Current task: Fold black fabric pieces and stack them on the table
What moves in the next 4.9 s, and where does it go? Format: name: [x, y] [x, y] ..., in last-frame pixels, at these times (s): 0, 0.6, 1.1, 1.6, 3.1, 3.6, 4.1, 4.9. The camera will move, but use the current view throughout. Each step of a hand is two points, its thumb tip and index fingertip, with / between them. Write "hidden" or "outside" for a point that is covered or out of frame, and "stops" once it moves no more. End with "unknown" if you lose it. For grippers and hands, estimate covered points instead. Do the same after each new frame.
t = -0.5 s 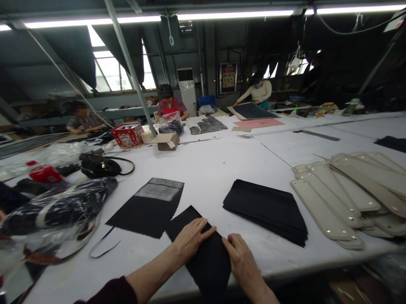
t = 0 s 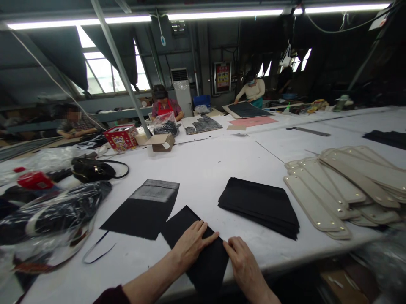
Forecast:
black fabric piece: [204, 257] [203, 255] [232, 227] [255, 203] [252, 200] stops
black fabric piece: [143, 209] [143, 209] [143, 209] [143, 209] [143, 211] [166, 221] [193, 232] [187, 239]
right hand: [232, 252]/[221, 244] [239, 259]/[227, 247] [236, 246]/[229, 244] [270, 192]/[260, 189] [162, 212]/[157, 213] [158, 211]/[155, 214] [196, 215]/[199, 222] [196, 214]/[190, 208]

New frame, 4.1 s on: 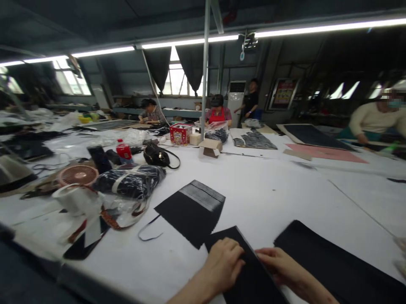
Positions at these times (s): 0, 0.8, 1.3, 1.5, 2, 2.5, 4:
black fabric piece: [247, 274] [236, 274] [236, 270] [235, 269] [234, 269] [235, 276] [248, 295]
left hand: [245, 272]/[249, 263] [236, 244]/[244, 235] [235, 242]/[243, 235] [235, 243]/[243, 235] [233, 240]/[238, 229] [236, 244]/[244, 234] [247, 265]/[259, 257]
right hand: [256, 255]/[255, 263] [248, 249]/[241, 237] [247, 252]/[239, 238] [246, 251]/[238, 239] [245, 251]/[238, 241] [246, 251]/[240, 239] [272, 290]/[261, 274]

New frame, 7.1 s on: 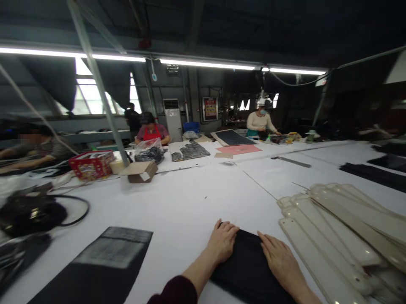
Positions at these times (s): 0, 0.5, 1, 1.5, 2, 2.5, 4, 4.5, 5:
black fabric piece: [251, 266] [257, 259] stops
black fabric piece: [95, 270] [95, 270] [92, 278] [90, 292] outside outside outside outside outside
left hand: [237, 235]/[243, 229] [150, 265]/[150, 259] [97, 291]/[103, 294] [27, 293]/[44, 291] unknown

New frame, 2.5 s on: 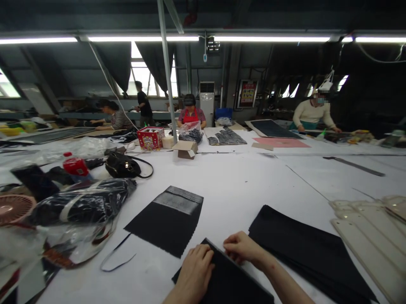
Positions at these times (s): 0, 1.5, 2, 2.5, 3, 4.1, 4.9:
black fabric piece: [225, 279] [214, 272] [214, 271] [213, 273] [215, 276] [225, 285] [235, 298]
left hand: [212, 266]/[219, 257] [212, 245]/[217, 232] [212, 244]/[215, 231] [209, 240]/[216, 230] [211, 243]/[218, 233] [224, 255]/[232, 245] [228, 267]/[249, 263]
right hand: [224, 247]/[224, 251] [224, 250]/[216, 238] [225, 249]/[216, 237] [223, 246]/[215, 235] [228, 250]/[218, 240] [245, 268]/[235, 259] [262, 285]/[251, 277]

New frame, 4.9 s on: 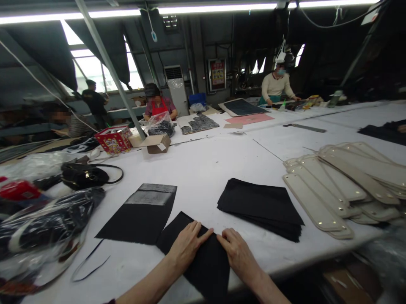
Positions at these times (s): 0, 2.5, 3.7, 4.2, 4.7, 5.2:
black fabric piece: [204, 260] [241, 227] [265, 204] stops
black fabric piece: [140, 214] [140, 214] [137, 211] [141, 217] [40, 234] [197, 241]
left hand: [196, 239]/[214, 230] [229, 208]/[231, 212] [151, 220]/[153, 222] [139, 212]/[140, 214] [41, 227]/[45, 223] [195, 248]/[199, 239]
right hand: [224, 243]/[216, 240] [266, 217]/[260, 218] unknown

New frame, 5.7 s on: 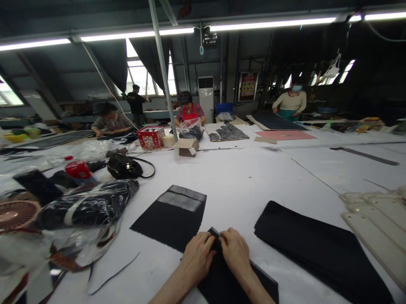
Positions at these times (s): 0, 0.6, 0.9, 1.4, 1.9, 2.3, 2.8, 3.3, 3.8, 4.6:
black fabric piece: [222, 279] [215, 269] [214, 267] [214, 267] [215, 275] [219, 282] [226, 288] [236, 298] outside outside
left hand: [213, 254]/[218, 244] [212, 246]/[218, 232] [211, 245]/[217, 231] [211, 245]/[215, 230] [210, 241]/[216, 231] [212, 245]/[219, 233] [217, 251]/[224, 238] [224, 259]/[233, 246] [225, 268]/[245, 257] [244, 284]/[264, 276]
right hand: [224, 238]/[219, 239] [223, 245]/[214, 234] [223, 246]/[214, 235] [221, 246]/[214, 235] [222, 244]/[214, 234] [228, 249]/[219, 239] [236, 258]/[227, 248] [248, 269]/[237, 259] [261, 282]/[249, 275] [278, 303]/[265, 289]

